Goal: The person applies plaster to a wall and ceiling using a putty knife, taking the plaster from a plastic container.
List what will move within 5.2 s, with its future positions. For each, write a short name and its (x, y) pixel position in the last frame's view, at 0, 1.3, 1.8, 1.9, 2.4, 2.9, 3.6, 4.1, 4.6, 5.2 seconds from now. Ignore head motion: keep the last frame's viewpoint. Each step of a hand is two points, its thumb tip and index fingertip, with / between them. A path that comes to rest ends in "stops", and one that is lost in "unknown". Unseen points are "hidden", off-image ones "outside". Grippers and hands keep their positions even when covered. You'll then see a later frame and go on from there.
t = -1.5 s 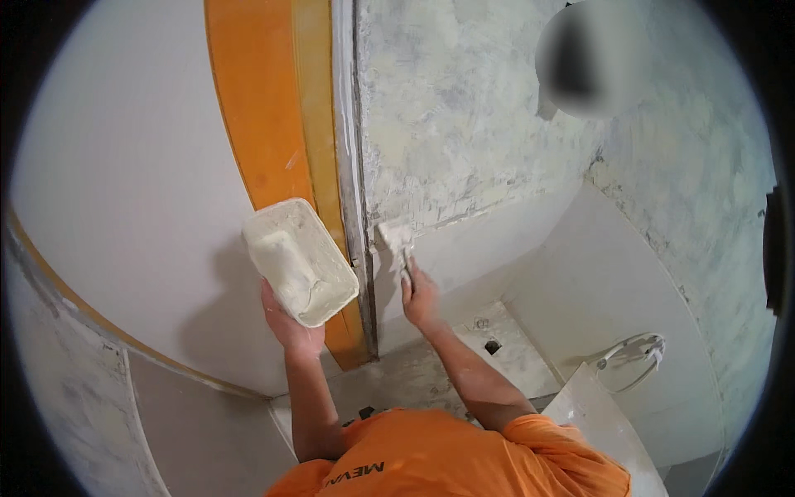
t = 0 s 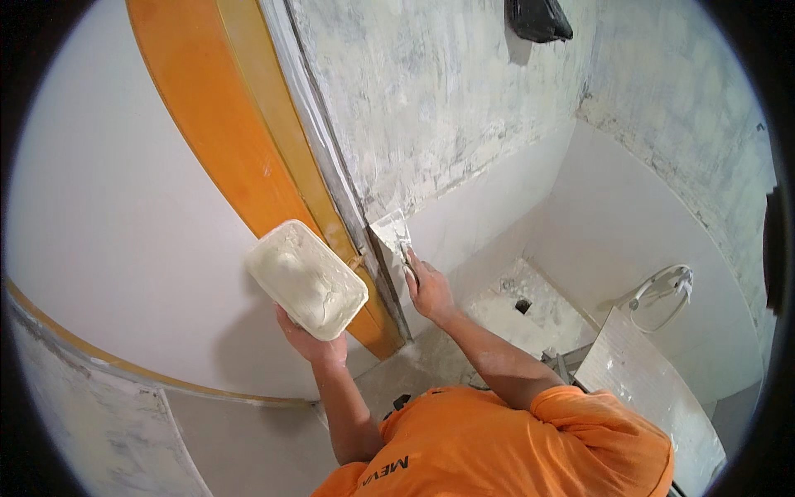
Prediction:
white plastic plaster container: (308, 278) (315, 280) (298, 294) (301, 290) (296, 292) (303, 294) (299, 291) (303, 295) (339, 231) (402, 117)
putty knife: (399, 246) (404, 193) (451, 192) (438, 208) (396, 196) (456, 195) (431, 237) (394, 228) (432, 178) (500, 169)
left hand: (289, 300)/(290, 280) (277, 307)/(294, 280) (266, 318)/(278, 291) (268, 315)/(280, 288) (264, 316)/(278, 290) (268, 315)/(284, 293) (270, 316)/(282, 290) (273, 319)/(287, 294) (286, 256)/(311, 227) (327, 158)/(365, 126)
right hand: (408, 272)/(409, 242) (428, 187)/(425, 176) (470, 203)/(479, 199) (460, 214)/(468, 208) (427, 182)/(429, 176) (469, 211)/(477, 211) (440, 250)/(444, 262) (400, 239)/(403, 253) (449, 202)/(453, 229) (539, 208)/(542, 210)

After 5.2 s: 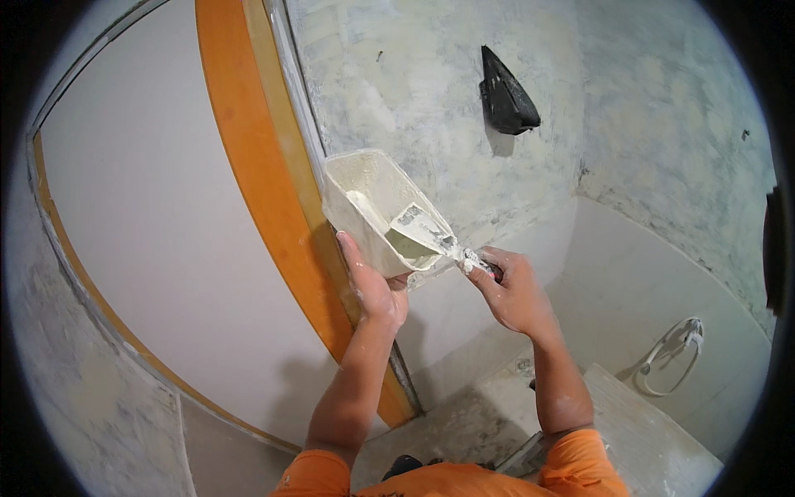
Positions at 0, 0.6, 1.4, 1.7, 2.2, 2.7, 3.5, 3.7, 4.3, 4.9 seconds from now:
white plastic plaster container: (383, 211) (373, 213) (403, 241) (405, 232) (391, 235) (437, 250) (367, 199) (333, 192) (298, 197) (286, 208)
putty knife: (445, 244) (496, 266) (496, 282) (492, 285) (519, 299) (475, 237) (414, 77) (368, 54) (356, 87) (350, 115)
left hand: (333, 234)/(364, 216) (320, 241)/(350, 208) (345, 256)/(370, 223) (353, 250)/(378, 223) (351, 251)/(378, 237) (394, 257)/(427, 250) (324, 208)/(365, 199) (289, 210)/(328, 195) (254, 219)/(285, 199) (243, 233)/(276, 212)
right hand: (472, 269)/(482, 272) (532, 290)/(541, 282) (536, 304)/(528, 272) (533, 306)/(520, 280) (549, 301)/(535, 288) (508, 252)/(494, 260) (434, 104)/(438, 99) (382, 78)/(386, 53) (371, 107)/(373, 81) (367, 138)/(368, 112)

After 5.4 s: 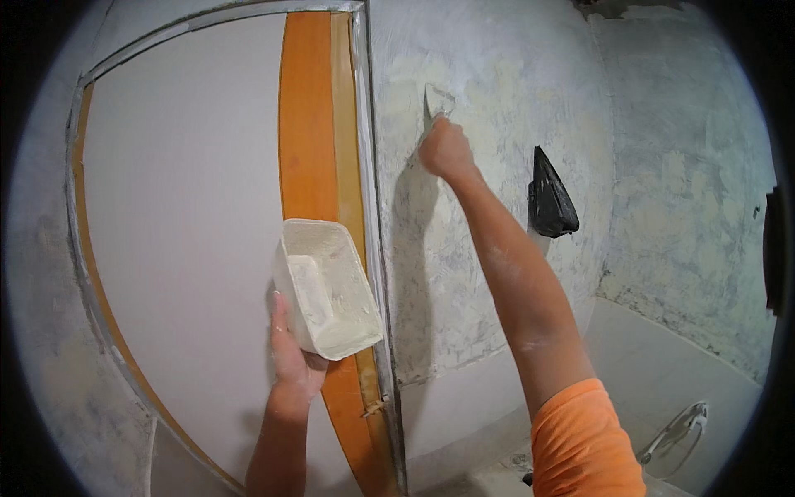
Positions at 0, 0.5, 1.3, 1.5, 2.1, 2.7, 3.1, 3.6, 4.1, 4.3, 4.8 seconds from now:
white plastic plaster container: (328, 287) (332, 263) (329, 271) (334, 271) (327, 270) (318, 287) (320, 284) (324, 281) (322, 288) (312, 297) (326, 285)
putty knife: (437, 109) (436, 119) (419, 185) (434, 123) (424, 177) (401, 232) (404, 127) (435, 220) (396, 190) (413, 261) (404, 144)
left hand: (275, 294)/(309, 278) (282, 273)/(317, 258) (283, 282)/(314, 270) (290, 282)/(319, 270) (283, 281)/(313, 269) (271, 295)/(302, 281) unknown
right hand: (431, 145)/(438, 132) (458, 157)/(448, 134) (436, 223)/(429, 187) (438, 160)/(440, 131) (436, 212)/(437, 175) (418, 265)/(416, 227) (413, 160)/(415, 130) (455, 247)/(456, 231) (401, 200)/(407, 222) (421, 264)/(426, 282) (416, 166)/(418, 186)

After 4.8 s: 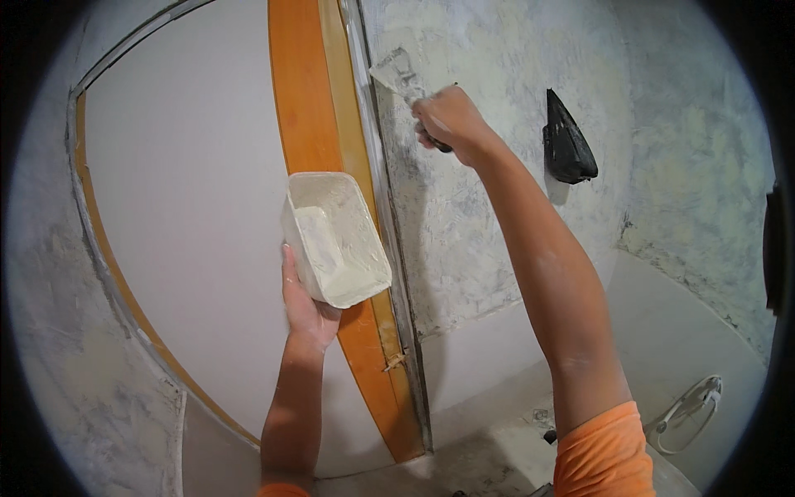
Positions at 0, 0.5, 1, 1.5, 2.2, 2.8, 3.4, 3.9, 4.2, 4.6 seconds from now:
white plastic plaster container: (335, 239) (303, 247) (301, 259) (346, 239) (349, 298) (347, 396) (232, 464) (196, 482) (197, 485) (203, 481)
putty knife: (406, 89) (401, 112) (431, 234) (408, 115) (429, 207) (439, 394) (335, 456) (287, 449) (236, 462) (196, 474)
left hand: (285, 248)/(318, 230) (256, 259)/(289, 243) (255, 268)/(288, 250) (295, 242)/(331, 228) (307, 303)/(334, 285) (313, 404)/(330, 389) (217, 484)/(222, 462) outside/(188, 483) outside/(189, 495) outside/(193, 492)
right hand: (420, 110)/(424, 131) (414, 123)/(419, 144) (440, 241)/(443, 264) (416, 131)/(417, 149) (435, 222)/(434, 243) (445, 403)/(445, 417) (354, 478)/(349, 469) (303, 464)/(295, 468) (261, 471)/(256, 467) (226, 482)/(208, 473)

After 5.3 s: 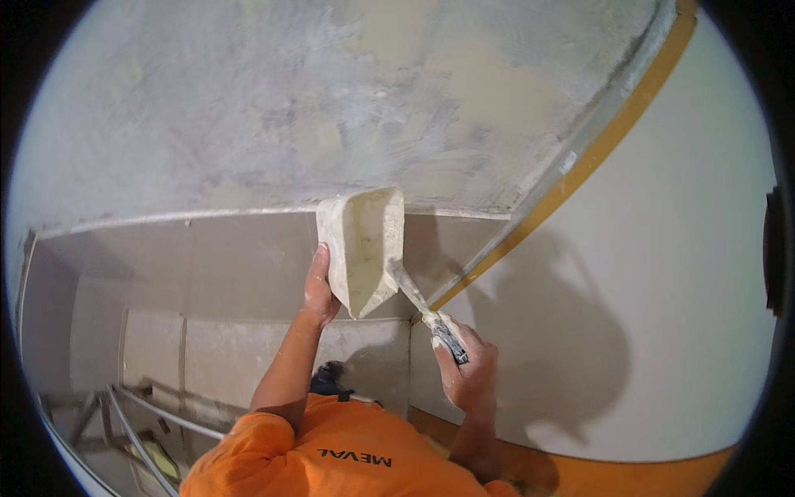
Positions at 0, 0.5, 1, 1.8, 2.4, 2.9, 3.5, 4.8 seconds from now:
white plastic plaster container: (361, 250) (354, 277) (314, 270) (205, 269) (212, 264) (214, 267) (211, 271) (192, 244)
putty knife: (427, 312) (415, 341) (416, 298) (347, 191) (342, 209) (471, 162) (420, 191) (288, 219)
left hand: (315, 243)/(343, 235) (323, 273)/(330, 259) (274, 273)/(300, 262) (175, 289)/(192, 267) (183, 280)/(204, 261) (185, 283)/(202, 264) (182, 290)/(198, 270) (168, 249)/(182, 244)
right hand: (439, 346)/(440, 324) (429, 373)/(425, 359) (422, 330)/(403, 318) (334, 223)/(369, 207) (328, 235)/(354, 223) (427, 186)/(461, 186) (385, 209)/(409, 201) (296, 248)/(303, 235)

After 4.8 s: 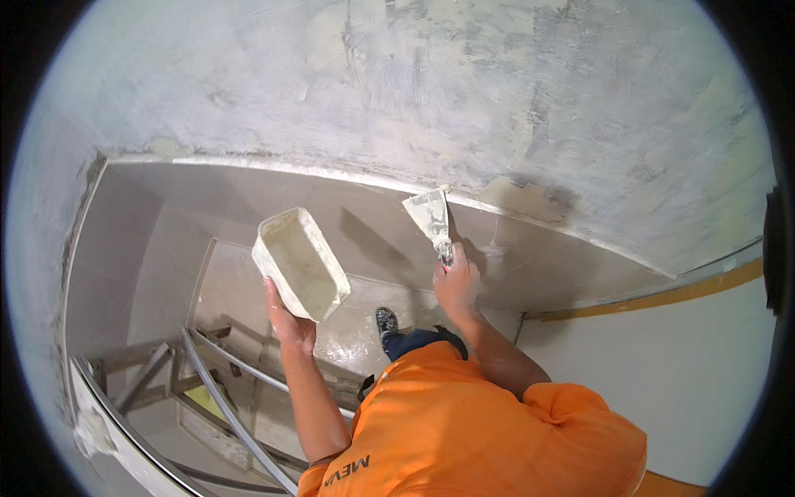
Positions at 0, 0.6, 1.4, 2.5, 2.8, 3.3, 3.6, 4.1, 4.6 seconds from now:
white plastic plaster container: (301, 265) (338, 241) (311, 211) (326, 215) (323, 221) (305, 203) (269, 185) (274, 176) (272, 179)
putty knife: (435, 227) (454, 240) (325, 246) (286, 289) (323, 272) (451, 241) (463, 182) (471, 201) (457, 235)
left hand: (265, 280)/(283, 261) (304, 220)/(328, 224) (280, 186)/(314, 193) (290, 194)/(329, 200) (290, 194)/(329, 203) (268, 180)/(305, 184) (231, 168)/(265, 165) (236, 161)/(268, 154) (237, 160)/(270, 155)
right hand: (443, 268)/(454, 253) (449, 269)/(456, 266) (316, 294)/(328, 283) (283, 331)/(295, 307) (313, 318)/(316, 293) (415, 245)/(427, 232) (406, 189)/(435, 193) (426, 215)/(456, 223) (416, 244)/(461, 245)

